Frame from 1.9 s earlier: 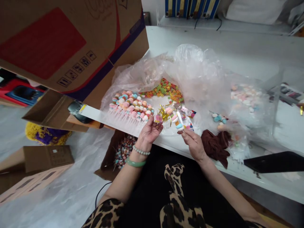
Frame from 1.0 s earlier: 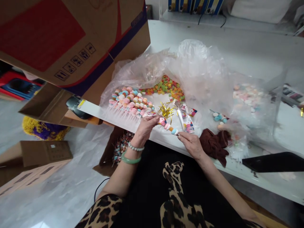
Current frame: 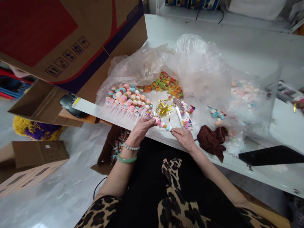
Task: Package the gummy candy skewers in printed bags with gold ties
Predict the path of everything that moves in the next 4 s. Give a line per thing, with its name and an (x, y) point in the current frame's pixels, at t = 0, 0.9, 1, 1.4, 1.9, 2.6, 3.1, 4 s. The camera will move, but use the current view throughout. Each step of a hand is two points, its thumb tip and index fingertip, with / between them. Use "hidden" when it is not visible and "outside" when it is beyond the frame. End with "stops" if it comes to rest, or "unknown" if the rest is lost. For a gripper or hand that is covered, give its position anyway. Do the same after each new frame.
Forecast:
clear printed candy bag: (152, 118) (153, 120) (153, 120) (152, 118) (151, 117) (148, 115) (145, 119) (146, 120)
left hand: (157, 119)/(157, 122) (157, 120)/(158, 122) (158, 120)/(158, 122) (155, 118)/(156, 119) (155, 117)/(157, 117) (152, 115)/(153, 117) (145, 114)/(144, 119) (149, 119)/(148, 117)
right hand: (172, 133)/(169, 134) (169, 134)/(167, 137) (169, 134)/(167, 137) (169, 134)/(167, 137) (167, 134)/(165, 137) stops

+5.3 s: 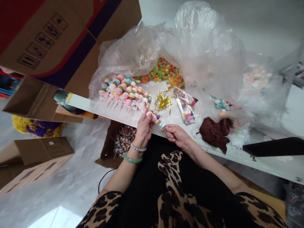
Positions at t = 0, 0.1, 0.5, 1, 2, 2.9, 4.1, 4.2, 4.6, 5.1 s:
clear printed candy bag: (150, 114) (151, 113) (149, 114) (142, 115) (146, 116) (152, 111) (148, 113) (149, 115) (151, 117) (155, 115)
left hand: (153, 113)/(152, 113) (154, 114)/(154, 113) (148, 110)/(148, 115) (144, 112)/(147, 117) (144, 110)/(147, 113) (155, 114)/(154, 114) (152, 112)/(150, 114) (151, 112)/(149, 115) (153, 113)/(151, 115) (157, 112)/(156, 113)
right hand: (165, 129)/(163, 131) (163, 129)/(162, 131) (166, 128)/(164, 130) (166, 127)/(164, 129) (165, 131)/(167, 132) (167, 127)/(169, 128) (166, 128)/(167, 129) (166, 128)/(166, 129) (167, 128)/(165, 119) (165, 123)/(162, 121)

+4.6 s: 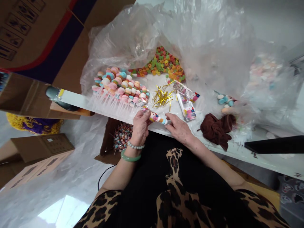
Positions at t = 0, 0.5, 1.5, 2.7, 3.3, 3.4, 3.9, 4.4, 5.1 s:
pastel gummy candy skewer: (158, 118) (158, 116) (160, 116) (156, 113) (155, 112) (154, 113) (156, 114) stops
clear printed candy bag: (149, 114) (154, 112) (157, 113) (151, 108) (149, 105) (147, 106) (150, 110) (151, 111) (153, 111)
left hand: (151, 111)/(149, 112) (156, 110)/(154, 111) (157, 110)/(158, 111) (151, 108)/(154, 110) (148, 107)/(155, 109) (145, 104)/(151, 106) (151, 107)/(157, 110) (154, 108)/(157, 110) (155, 107)/(157, 109)
right hand: (167, 125)/(164, 116) (164, 120)/(161, 119) (166, 119)/(163, 121) (167, 122)/(167, 124) (165, 120)/(164, 122) (164, 122)/(164, 124) (165, 122)/(164, 124) (163, 126)/(158, 121) (163, 123)/(161, 121)

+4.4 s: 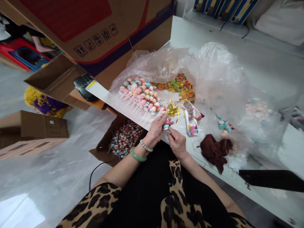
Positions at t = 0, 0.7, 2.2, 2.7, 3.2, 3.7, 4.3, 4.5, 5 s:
pastel gummy candy skewer: (165, 123) (166, 122) (158, 123) (166, 124) (175, 124) (185, 125) (177, 119) stops
clear printed candy bag: (164, 117) (164, 117) (156, 121) (164, 121) (173, 122) (184, 122) (176, 115) stops
left hand: (168, 115)/(168, 118) (167, 115)/(168, 117) (158, 115)/(160, 119) unknown

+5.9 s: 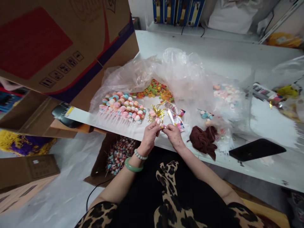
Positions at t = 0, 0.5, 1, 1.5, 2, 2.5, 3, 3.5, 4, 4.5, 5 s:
clear printed candy bag: (158, 121) (158, 123) (157, 123) (157, 122) (158, 117) (158, 116) (158, 115) (156, 120) (155, 118) (153, 125) (158, 128)
left hand: (162, 126)/(159, 132) (158, 119)/(159, 120) (158, 119)/(160, 122) (162, 122)/(163, 123) (163, 122)/(164, 120) (162, 123)/(164, 125) (160, 127)/(161, 128) (160, 130)/(160, 134) (157, 129)/(158, 131) (147, 118)/(153, 120) (153, 119)/(156, 122)

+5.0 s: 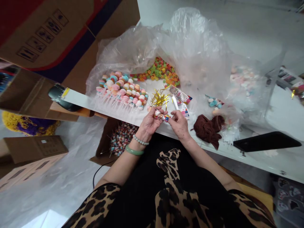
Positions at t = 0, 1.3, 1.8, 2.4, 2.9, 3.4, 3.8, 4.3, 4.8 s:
pastel gummy candy skewer: (162, 115) (162, 112) (163, 111) (161, 110) (161, 113) (165, 111) (165, 113) (160, 109) (161, 109)
clear printed candy bag: (161, 115) (161, 110) (162, 109) (160, 108) (159, 112) (164, 109) (164, 111) (159, 106) (159, 106)
left hand: (156, 104)/(160, 108) (168, 118)/(161, 115) (167, 118)/(165, 118) (163, 115)/(164, 119) (168, 119)/(168, 123) (168, 118)/(168, 122) (167, 116)/(166, 119) (164, 113)/(162, 116) (167, 116)/(164, 119)
right hand: (167, 118)/(169, 118) (168, 117)/(168, 119) (168, 117)/(168, 119) (164, 116)/(166, 117) (168, 116)/(169, 119) (168, 121)/(168, 122) (171, 123)/(170, 122) (161, 119)/(163, 122) (167, 119)/(163, 115)

